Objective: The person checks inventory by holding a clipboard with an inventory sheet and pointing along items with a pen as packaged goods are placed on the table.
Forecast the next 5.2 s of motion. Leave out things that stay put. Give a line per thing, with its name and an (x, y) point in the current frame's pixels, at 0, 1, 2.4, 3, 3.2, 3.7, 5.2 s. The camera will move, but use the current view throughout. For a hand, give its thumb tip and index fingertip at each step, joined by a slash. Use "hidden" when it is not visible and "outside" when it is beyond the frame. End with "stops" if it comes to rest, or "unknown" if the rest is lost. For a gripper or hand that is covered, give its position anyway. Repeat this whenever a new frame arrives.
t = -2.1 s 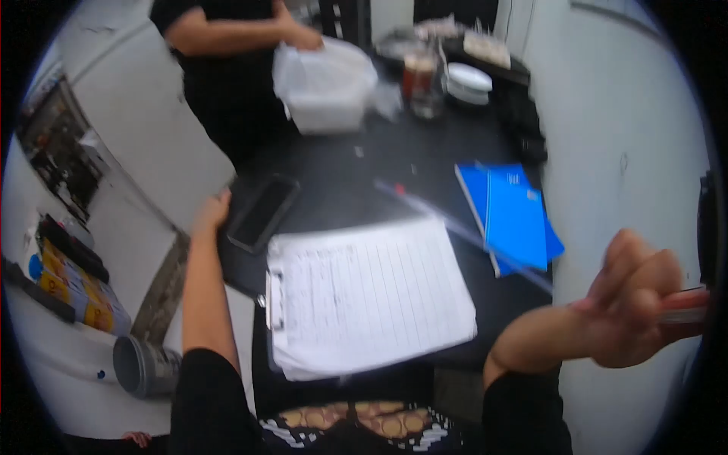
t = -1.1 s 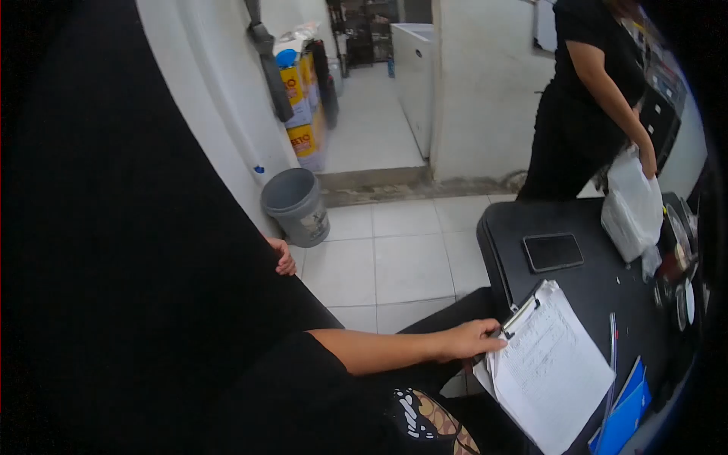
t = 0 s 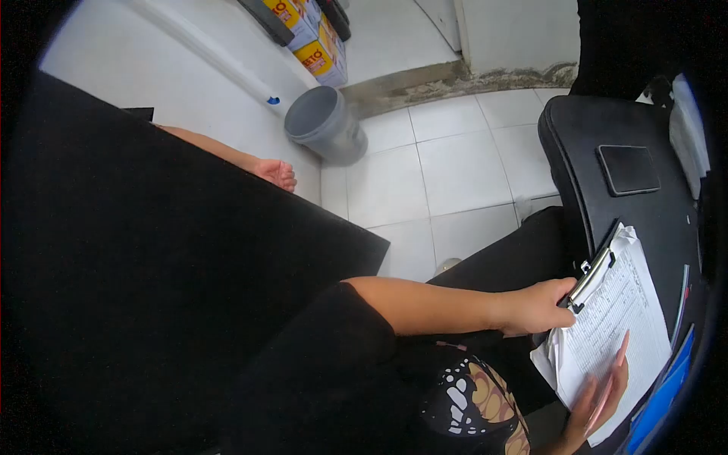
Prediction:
clipboard with inventory sheets: (609, 330) (621, 348) (621, 344) (623, 345) (623, 343) (618, 349) (607, 363)
pink pen: (609, 381) (571, 378) (554, 391) outside outside outside hidden
left hand: (571, 326)/(586, 301) (564, 324)/(597, 281) (571, 314)/(597, 281) (571, 316)/(596, 279) (571, 315)/(595, 280) (570, 314)/(593, 280) (597, 277)/(582, 278)
right hand: (601, 379)/(620, 362) (551, 379)/(578, 368) (538, 406)/(558, 379) unknown

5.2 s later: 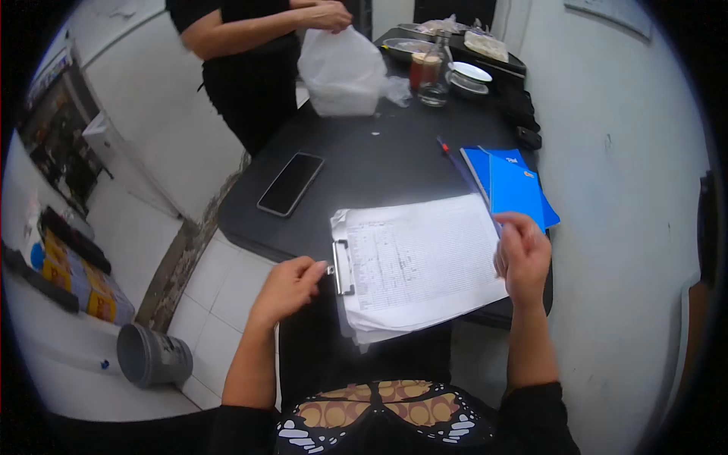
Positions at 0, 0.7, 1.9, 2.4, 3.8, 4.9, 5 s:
pink pen: (500, 237) (457, 191) (460, 194) (463, 195) (462, 193) (470, 195) (467, 195)
left hand: (321, 267)/(318, 278) (229, 170)/(216, 185) (255, 152)/(246, 173) (250, 151)/(240, 170) stops
right hand: (505, 229)/(495, 220) (469, 169)/(452, 189) (452, 183)/(452, 194) (456, 183)/(454, 194) (457, 182)/(449, 190) stops

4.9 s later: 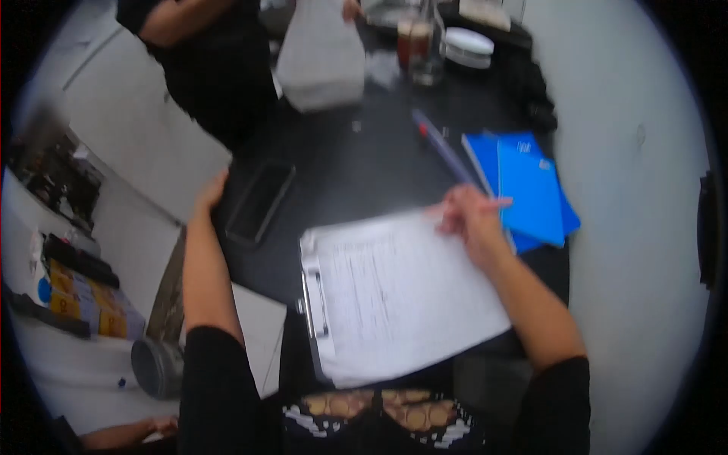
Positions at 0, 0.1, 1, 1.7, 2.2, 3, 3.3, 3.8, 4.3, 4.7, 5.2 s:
right hand: (455, 190)/(448, 199) (456, 190)/(447, 197) (451, 189)/(452, 196) (454, 190)/(444, 200) (452, 192)/(443, 200) (450, 197)/(439, 201) (448, 200)/(438, 203) (449, 199)/(440, 203) (447, 201)/(438, 205) stops

